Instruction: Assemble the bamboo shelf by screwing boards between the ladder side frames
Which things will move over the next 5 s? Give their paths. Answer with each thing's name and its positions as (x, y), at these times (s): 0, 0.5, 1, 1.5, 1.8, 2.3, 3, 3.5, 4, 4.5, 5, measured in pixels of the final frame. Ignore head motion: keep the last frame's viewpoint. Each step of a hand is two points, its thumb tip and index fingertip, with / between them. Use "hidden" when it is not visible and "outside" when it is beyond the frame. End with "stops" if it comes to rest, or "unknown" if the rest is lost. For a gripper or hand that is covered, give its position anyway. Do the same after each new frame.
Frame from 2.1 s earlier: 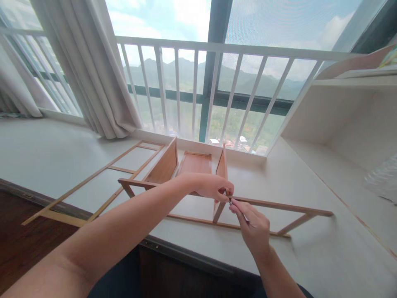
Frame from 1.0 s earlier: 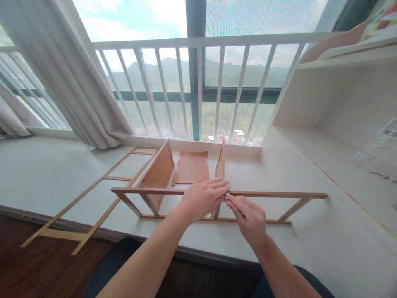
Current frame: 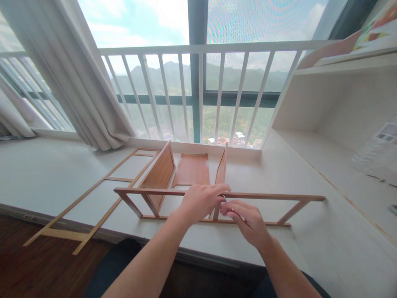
silver hex key: (235, 212) (233, 212) (230, 210) (229, 211) (229, 209) stops
left hand: (222, 198)/(229, 193) (221, 199)/(223, 201) (220, 200)/(223, 200) (221, 200)/(223, 201) stops
right hand: (229, 213)/(221, 210) (227, 217)/(222, 217) (226, 215)/(221, 217) (224, 217)/(221, 219) (226, 216)/(223, 216) (231, 215)/(234, 206) (230, 213)/(239, 215) (228, 212)/(237, 223) (228, 214)/(232, 222) (227, 216)/(230, 224) (228, 215)/(231, 225)

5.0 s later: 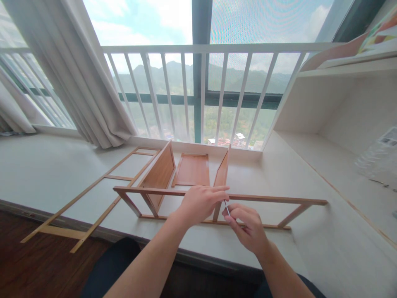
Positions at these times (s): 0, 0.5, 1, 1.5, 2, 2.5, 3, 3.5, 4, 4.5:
silver hex key: (228, 209) (230, 209) (230, 208) (229, 208) (229, 209) (230, 207) (228, 208) (227, 208) (226, 207) (232, 203)
right hand: (228, 217)/(231, 227) (231, 215)/(233, 225) (232, 214)/(232, 223) (231, 213)/(231, 226) (228, 213)/(226, 229) (232, 210)/(234, 222) (228, 214)/(235, 226) (225, 213)/(232, 230) (225, 207)/(222, 227) (236, 203)/(238, 215)

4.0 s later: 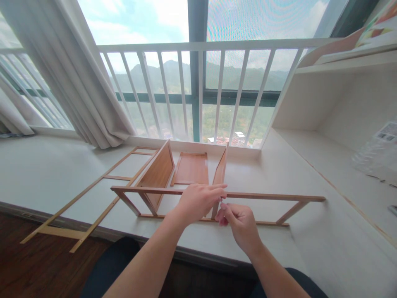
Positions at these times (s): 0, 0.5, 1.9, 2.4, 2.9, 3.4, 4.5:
right hand: (222, 205)/(220, 224) (233, 201)/(235, 212) (226, 207)/(229, 217) (225, 206)/(229, 216) (223, 207)/(227, 214) (222, 209)/(224, 224) (221, 215)/(221, 212)

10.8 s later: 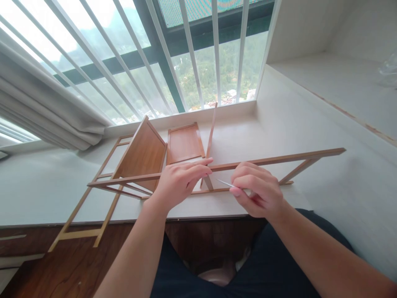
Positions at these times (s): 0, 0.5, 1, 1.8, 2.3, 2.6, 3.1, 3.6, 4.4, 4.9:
silver hex key: (227, 184) (212, 190) (216, 199) (222, 192) (219, 200) (216, 207) (211, 219) (213, 217) (216, 218) (218, 216)
left hand: (201, 173)/(209, 177) (198, 176)/(207, 180) (202, 188)/(211, 190) (209, 191)/(213, 191) unknown
right hand: (232, 190)/(237, 197) (217, 201)/(224, 207) (221, 208)/(225, 212) (225, 195)/(238, 200) unknown

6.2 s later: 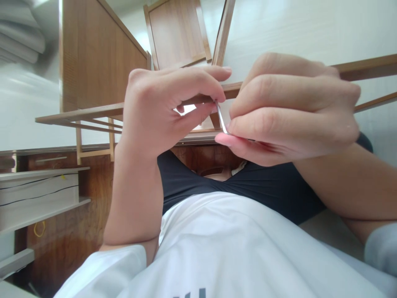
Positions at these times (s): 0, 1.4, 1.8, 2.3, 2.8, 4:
left hand: (215, 105)/(215, 103) (213, 101)/(219, 110) (216, 103)/(219, 113) (212, 100)/(217, 114) (212, 99)/(224, 110) (211, 100)/(223, 91)
right hand: (217, 132)/(247, 137) (215, 140)/(244, 143) (215, 127)/(250, 140) (210, 130)/(247, 139) (212, 130)/(252, 140) (216, 134)/(250, 142)

